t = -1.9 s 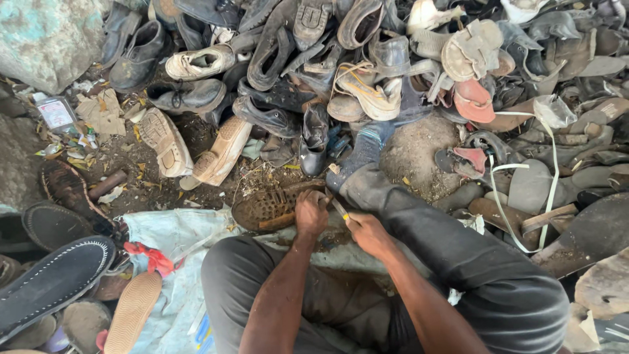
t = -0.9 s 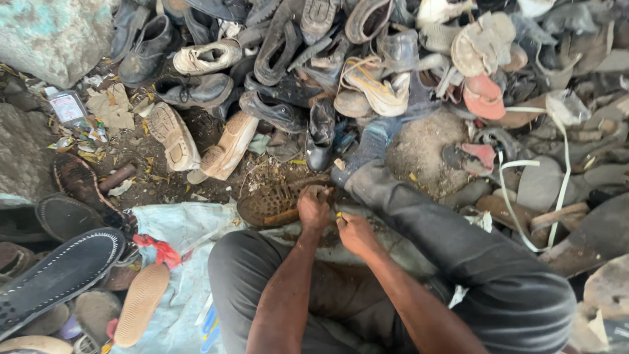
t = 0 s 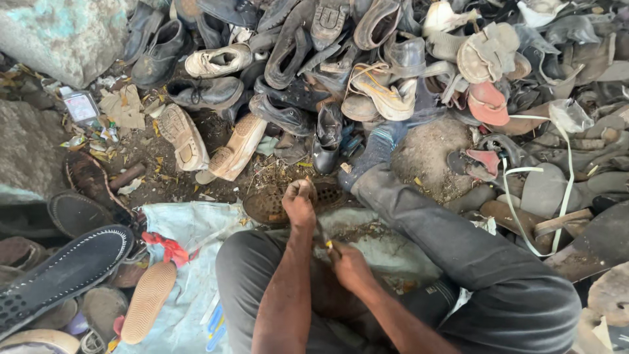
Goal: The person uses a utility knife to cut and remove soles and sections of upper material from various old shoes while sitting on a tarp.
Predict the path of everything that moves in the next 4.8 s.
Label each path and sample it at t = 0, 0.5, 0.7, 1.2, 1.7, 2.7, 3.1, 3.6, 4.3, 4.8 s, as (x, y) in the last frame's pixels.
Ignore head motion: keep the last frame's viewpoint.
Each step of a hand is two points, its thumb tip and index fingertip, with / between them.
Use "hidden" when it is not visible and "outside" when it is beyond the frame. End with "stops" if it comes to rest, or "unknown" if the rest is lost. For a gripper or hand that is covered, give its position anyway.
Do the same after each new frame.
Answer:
yellow-handled utility knife: (327, 241) (335, 236) (344, 233) (339, 219) (336, 231) (333, 235) (328, 228) (331, 231) (317, 229) (347, 233)
brown perforated shoe sole: (283, 202) (287, 202) (292, 202) (294, 217) (293, 218) (301, 213) (307, 210) (306, 202) stops
tan strip of shoe upper: (304, 188) (322, 202) (331, 198) (329, 197) (327, 191) (308, 186) (308, 184) (288, 179) (178, 231) hidden
left hand: (305, 178)/(308, 182) (313, 205)/(312, 202) (328, 202)/(323, 199) (331, 198)/(327, 198) (325, 196)/(324, 198) (310, 189)/(313, 195) (303, 186)/(305, 189) (278, 180)/(284, 179) (167, 227)/(172, 232) (427, 241)/(419, 204)
right hand: (331, 247)/(330, 241) (337, 243)/(337, 240) (344, 239)/(343, 244) (338, 226)/(341, 230) (336, 236)/(338, 236) (334, 241)/(332, 238) (330, 236)/(329, 241) (331, 243)/(330, 244) (318, 244)/(322, 241) (355, 256)/(356, 256)

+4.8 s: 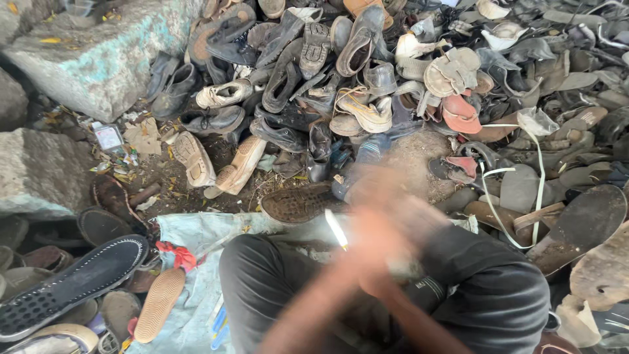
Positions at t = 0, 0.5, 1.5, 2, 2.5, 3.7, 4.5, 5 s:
yellow-handled utility knife: (340, 236) (365, 243) (363, 249) (360, 252) (358, 249) (367, 244) (361, 242) (350, 238)
small worn grey-brown shoe: (288, 164) (288, 164) (291, 164) (291, 163) (277, 168) (342, 219) (336, 221) (335, 223)
left hand: (401, 227)/(390, 193) (263, 212)/(265, 214) (300, 166)/(287, 156) (299, 164)/(289, 160) (291, 181)/(283, 169) (340, 218)/(338, 214) (339, 219)/(338, 218) (338, 218)/(342, 212)
right hand: (348, 256)/(349, 257) (368, 256)/(363, 251) (366, 261)/(370, 252) (362, 265)/(364, 255) (361, 261)/(363, 254) (370, 253)/(370, 244) (364, 252)/(361, 250) (352, 249)/(354, 248)

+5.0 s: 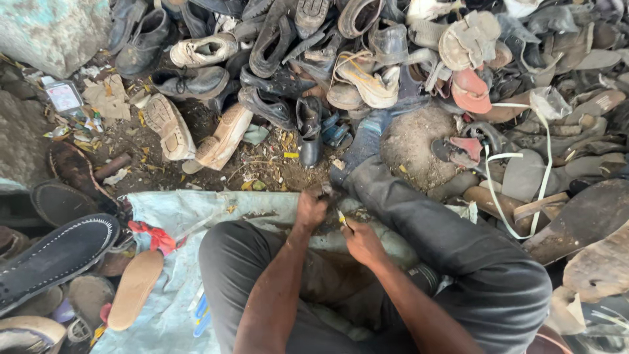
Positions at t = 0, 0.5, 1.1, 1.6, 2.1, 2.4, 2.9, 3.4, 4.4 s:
yellow-handled utility knife: (342, 219) (336, 240) (344, 216) (332, 202) (331, 203) (334, 211) (345, 231) (358, 253) (370, 224)
small worn grey-brown shoe: (327, 205) (324, 195) (325, 197) (326, 199) (326, 201) (326, 198) (330, 194) (321, 206) (312, 184)
left hand: (331, 199)/(335, 192) (316, 178)/(317, 176) (321, 191)/(313, 185) (319, 199)/(319, 184) (320, 200)/(322, 186) (324, 201)/(324, 186) (317, 197)/(319, 184) (372, 209)/(357, 166) (349, 201)/(327, 184)
right hand: (344, 231)/(346, 230) (339, 251)/(342, 246) (346, 228)/(345, 221) (334, 207)/(339, 200) (334, 211)/(339, 208) (336, 221)/(340, 218) (314, 227)/(315, 225) (356, 259)/(360, 250) (370, 243)/(374, 232)

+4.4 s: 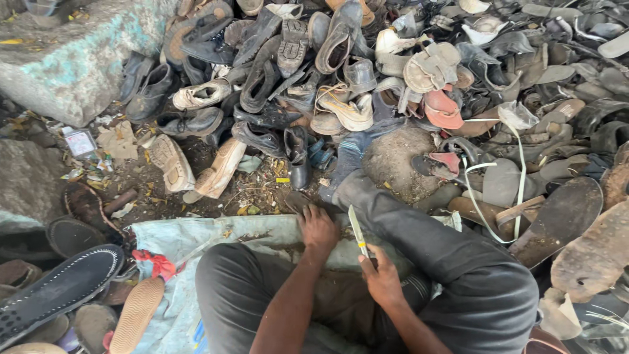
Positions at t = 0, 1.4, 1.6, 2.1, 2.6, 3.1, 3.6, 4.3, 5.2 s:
yellow-handled utility knife: (360, 240) (344, 243) (336, 236) (338, 244) (328, 247) (319, 276) (355, 248) (314, 220) (312, 230)
small worn grey-brown shoe: (305, 206) (324, 228) (321, 230) (318, 229) (317, 228) (315, 228) (318, 221) (311, 232) (313, 229)
left hand: (340, 220)/(319, 206) (324, 230)/(322, 227) (323, 230)/(322, 228) (321, 231)/(320, 229) (318, 229)/(318, 228) (311, 217)/(311, 215) (323, 228)/(308, 216) (300, 220)/(300, 220) (299, 221)/(299, 222)
right hand: (361, 258)/(365, 248) (346, 255)/(347, 242) (339, 248)/(338, 235) (341, 256)/(340, 242) (334, 262)/(332, 250) (326, 280)/(323, 274) (358, 263)/(358, 250) (319, 234)/(318, 222) (318, 242)/(316, 235)

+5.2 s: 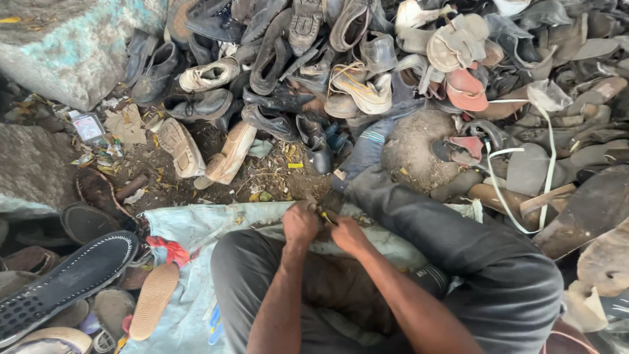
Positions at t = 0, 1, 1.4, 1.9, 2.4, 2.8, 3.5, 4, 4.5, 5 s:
yellow-handled utility knife: (325, 215) (371, 231) (370, 227) (370, 224) (351, 232) (358, 228) (364, 223) (361, 233) (346, 213) (350, 227)
small worn grey-brown shoe: (326, 214) (327, 212) (332, 195) (298, 212) hidden hidden hidden hidden hidden hidden
small black leather shoe: (314, 144) (314, 144) (314, 144) (314, 144) (314, 144) (314, 144) (310, 202) (320, 201) (323, 202) (320, 206)
left hand: (312, 207)/(312, 207) (303, 208)/(299, 208) (351, 202)/(326, 189) (281, 227)/(266, 218) (274, 199)/(271, 188) (306, 146)/(304, 142) (319, 215)/(310, 213) (335, 206)/(329, 202) (335, 210)/(330, 208) (334, 212)/(329, 210)
right hand: (332, 228)/(329, 220) (375, 247)/(375, 229) (375, 244)/(376, 231) (374, 242)/(376, 225) (356, 247)/(358, 230) (361, 244)/(361, 227) (369, 240)/(371, 226) (364, 251)/(367, 234) (353, 230)/(350, 209) (360, 252)/(357, 225)

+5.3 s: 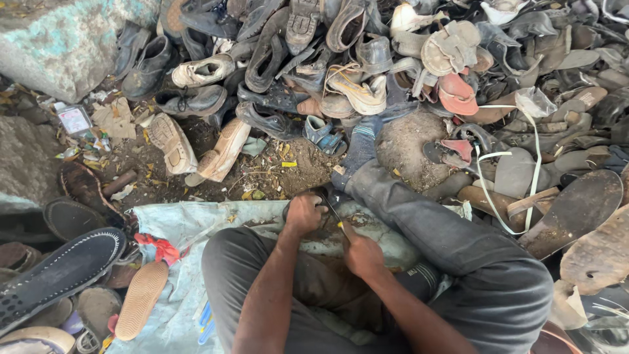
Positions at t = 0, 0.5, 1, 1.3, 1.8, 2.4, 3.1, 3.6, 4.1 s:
yellow-handled utility knife: (339, 222) (333, 232) (324, 232) (320, 242) (318, 263) (315, 188) (541, 199) (369, 240) (349, 238)
left hand: (326, 207)/(319, 206) (325, 204)/(318, 203) (323, 203)/(316, 200) (320, 201)/(314, 197) (308, 190)/(305, 186) (309, 194)/(311, 192) (310, 209)/(307, 202) (337, 216)/(327, 202) (330, 209)/(321, 208)
right hand: (346, 243)/(346, 221) (336, 245)/(334, 232) (325, 244)/(322, 236) (318, 248)/(318, 238) (324, 275)/(324, 260) (327, 201)/(328, 199) (550, 212)/(524, 198) (372, 251)/(369, 245) (353, 248)/(349, 246)

